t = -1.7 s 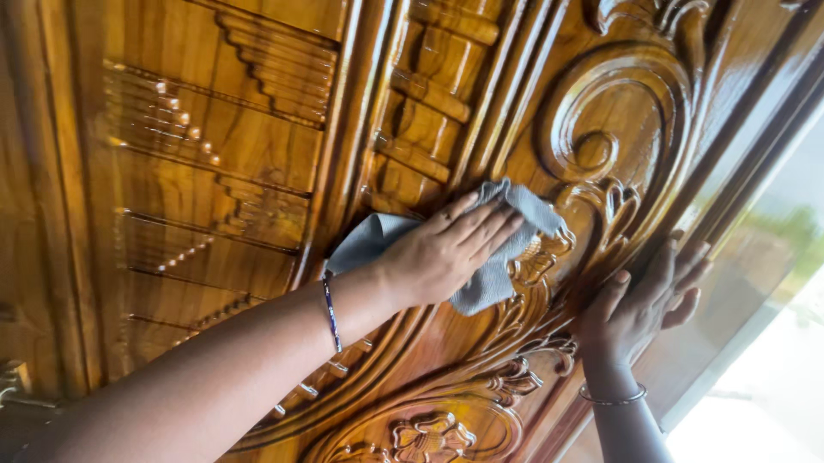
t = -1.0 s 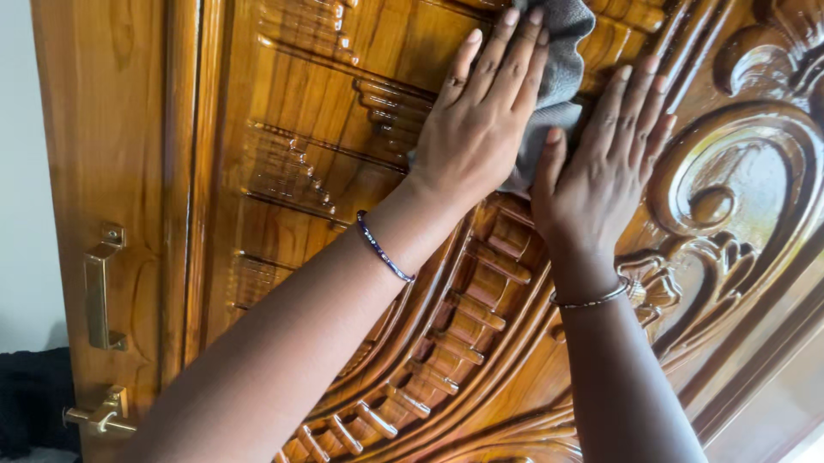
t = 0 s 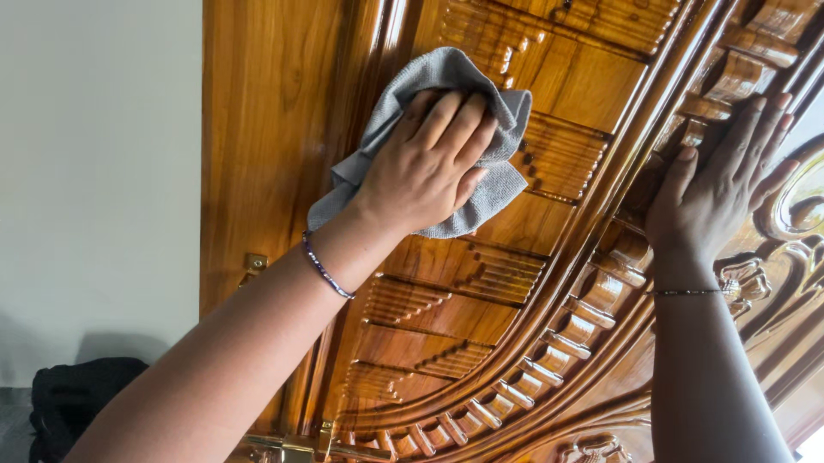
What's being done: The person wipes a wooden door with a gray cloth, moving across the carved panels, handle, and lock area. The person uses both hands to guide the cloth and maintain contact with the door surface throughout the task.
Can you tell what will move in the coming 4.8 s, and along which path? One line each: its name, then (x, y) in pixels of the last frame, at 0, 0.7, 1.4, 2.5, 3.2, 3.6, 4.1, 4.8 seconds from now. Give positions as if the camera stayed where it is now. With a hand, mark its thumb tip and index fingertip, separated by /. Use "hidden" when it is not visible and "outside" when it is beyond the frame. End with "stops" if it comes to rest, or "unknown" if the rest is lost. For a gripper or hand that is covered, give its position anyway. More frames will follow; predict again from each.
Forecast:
gray cloth: (431, 144) (507, 183) (494, 63) (478, 21) (458, 56) (450, 70) (522, 122) (460, 87)
left hand: (491, 171)/(491, 111) (575, 198)/(596, 147) (570, 87)/(580, 18) outside unknown
right hand: (693, 146)/(765, 99) (683, 149)/(754, 104) (657, 156)/(702, 96) (638, 173)/(663, 110) (643, 170)/(665, 110) (637, 174)/(659, 114) (638, 173)/(661, 110) (644, 181)/(668, 115)

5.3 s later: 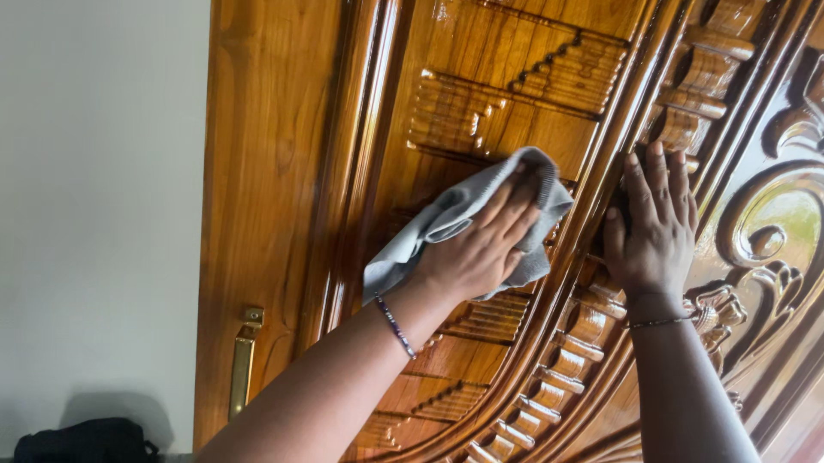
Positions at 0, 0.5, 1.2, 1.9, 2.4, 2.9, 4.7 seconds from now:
gray cloth: (474, 225) (426, 163) (487, 208) (445, 323) (424, 310) (380, 377) hidden
left hand: (532, 248)/(541, 189) (494, 188)/(474, 116) (534, 219)/(565, 182) (495, 324)/(501, 299) (488, 317)/(486, 286) (420, 369)/(409, 334) unknown
right hand: (617, 209)/(632, 152) (614, 207)/(629, 151) (616, 207)/(633, 148) (615, 208)/(632, 147) (617, 208)/(631, 149) (609, 208)/(623, 152) (579, 258)/(618, 216)

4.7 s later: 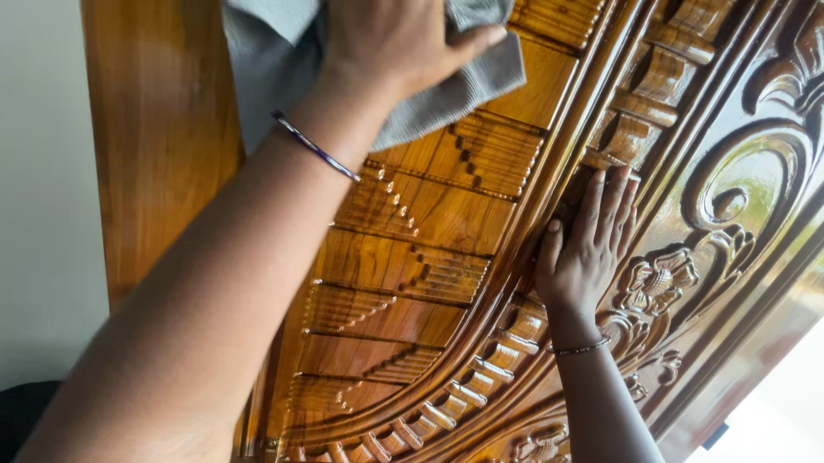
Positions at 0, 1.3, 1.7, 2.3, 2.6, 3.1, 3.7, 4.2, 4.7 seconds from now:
gray cloth: hidden hidden (303, 235) (299, 408) (313, 300) (293, 398) (199, 391) (223, 377) (216, 400)
right hand: (558, 221)/(604, 174) (565, 230)/(611, 180) (554, 266)/(600, 220) (546, 274)/(594, 233) (547, 280)/(596, 238) (542, 277)/(580, 252) (533, 279)/(572, 257) (542, 279)/(582, 258) unknown

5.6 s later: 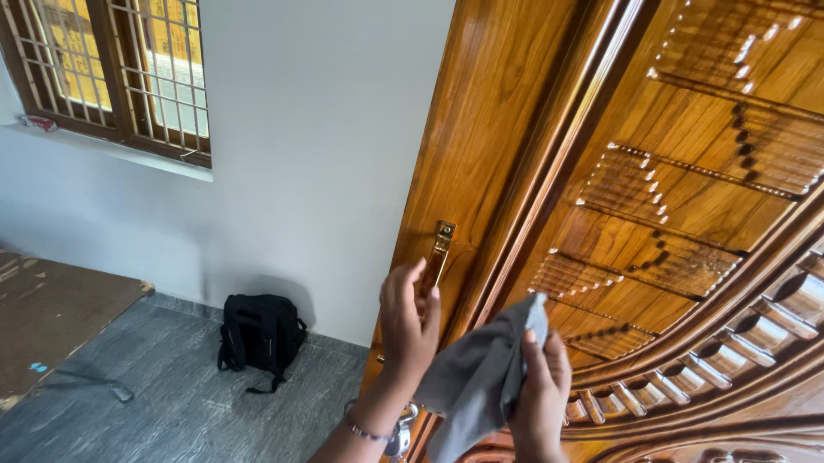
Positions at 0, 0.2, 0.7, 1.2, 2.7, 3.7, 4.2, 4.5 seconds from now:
gray cloth: (487, 370) (533, 245) (476, 307) (490, 315) (527, 310) (568, 264) (493, 303) (472, 354)
left hand: (435, 289)/(425, 266) (442, 261)/(433, 251) (408, 277)/(429, 291) (389, 274)/(419, 285) (390, 272)/(419, 282) (378, 273)/(410, 281) (378, 274)/(408, 283) (396, 278)/(417, 281)
right hand: (524, 332)/(518, 321) (487, 256)/(504, 235) (435, 314)/(431, 306) (468, 329)/(449, 312) (493, 317)/(514, 291) (525, 274)/(548, 246) (466, 313)/(479, 284) (458, 368)/(467, 339)

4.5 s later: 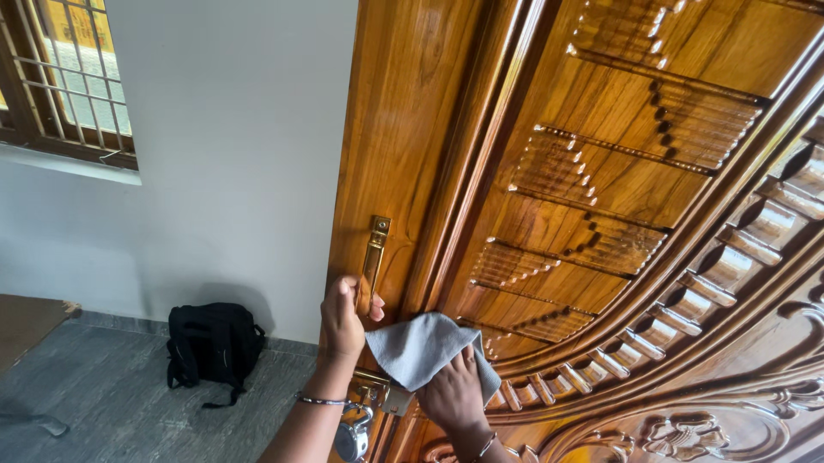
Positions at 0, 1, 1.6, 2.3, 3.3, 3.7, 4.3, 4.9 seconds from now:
gray cloth: (431, 354) (453, 401) (455, 383) (516, 292) (505, 330) (671, 317) (635, 335) (584, 373)
left hand: (343, 284)/(368, 284) (397, 372)/(389, 352) (397, 364)/(388, 348) (443, 332)/(437, 300) (481, 304)/(471, 263) (481, 299)/(471, 262) (484, 312)/(471, 272) (583, 376)/(575, 329)
right hand: (418, 370)/(426, 339) (453, 409)/(453, 384) (435, 391)/(433, 369) (482, 311)/(489, 293) (491, 344)/(507, 313) (599, 310)/(638, 297) (600, 343)/(629, 313) (556, 379)/(573, 346)

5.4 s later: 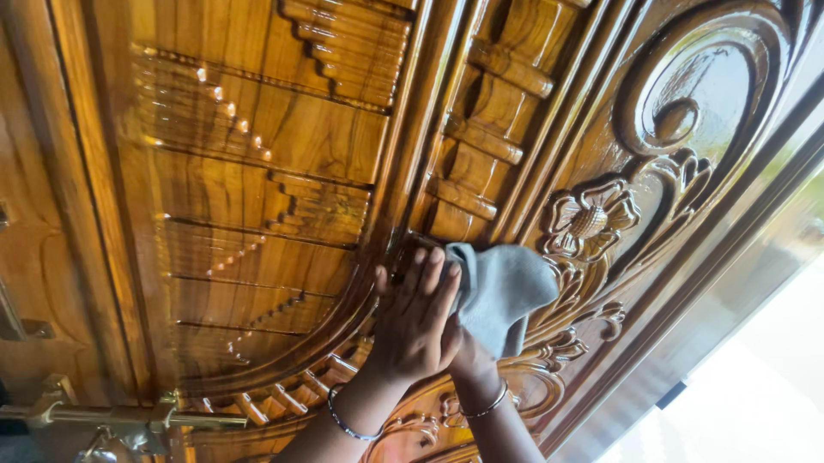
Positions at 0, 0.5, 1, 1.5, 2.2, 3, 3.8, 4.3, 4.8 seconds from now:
gray cloth: (500, 293) (603, 260) (571, 325) (504, 279) (505, 258) (438, 371) (334, 363) (403, 301) (281, 328)
left hand: (451, 314)/(447, 269) (461, 287)/(458, 241) (461, 304)/(456, 261) (459, 307)/(453, 264) (439, 310)/(441, 280) (409, 331)/(421, 299) (296, 327)/(283, 284) (282, 339)/(275, 294) (305, 404)/(317, 350)
right hand: (442, 311)/(461, 276) (533, 267)/(558, 243) (511, 304)/(539, 279) (477, 294)/(496, 247) (460, 267)/(483, 227) (403, 377)/(418, 339) (298, 376)/(308, 337) (347, 301)/(361, 278) (258, 353)/(257, 315)

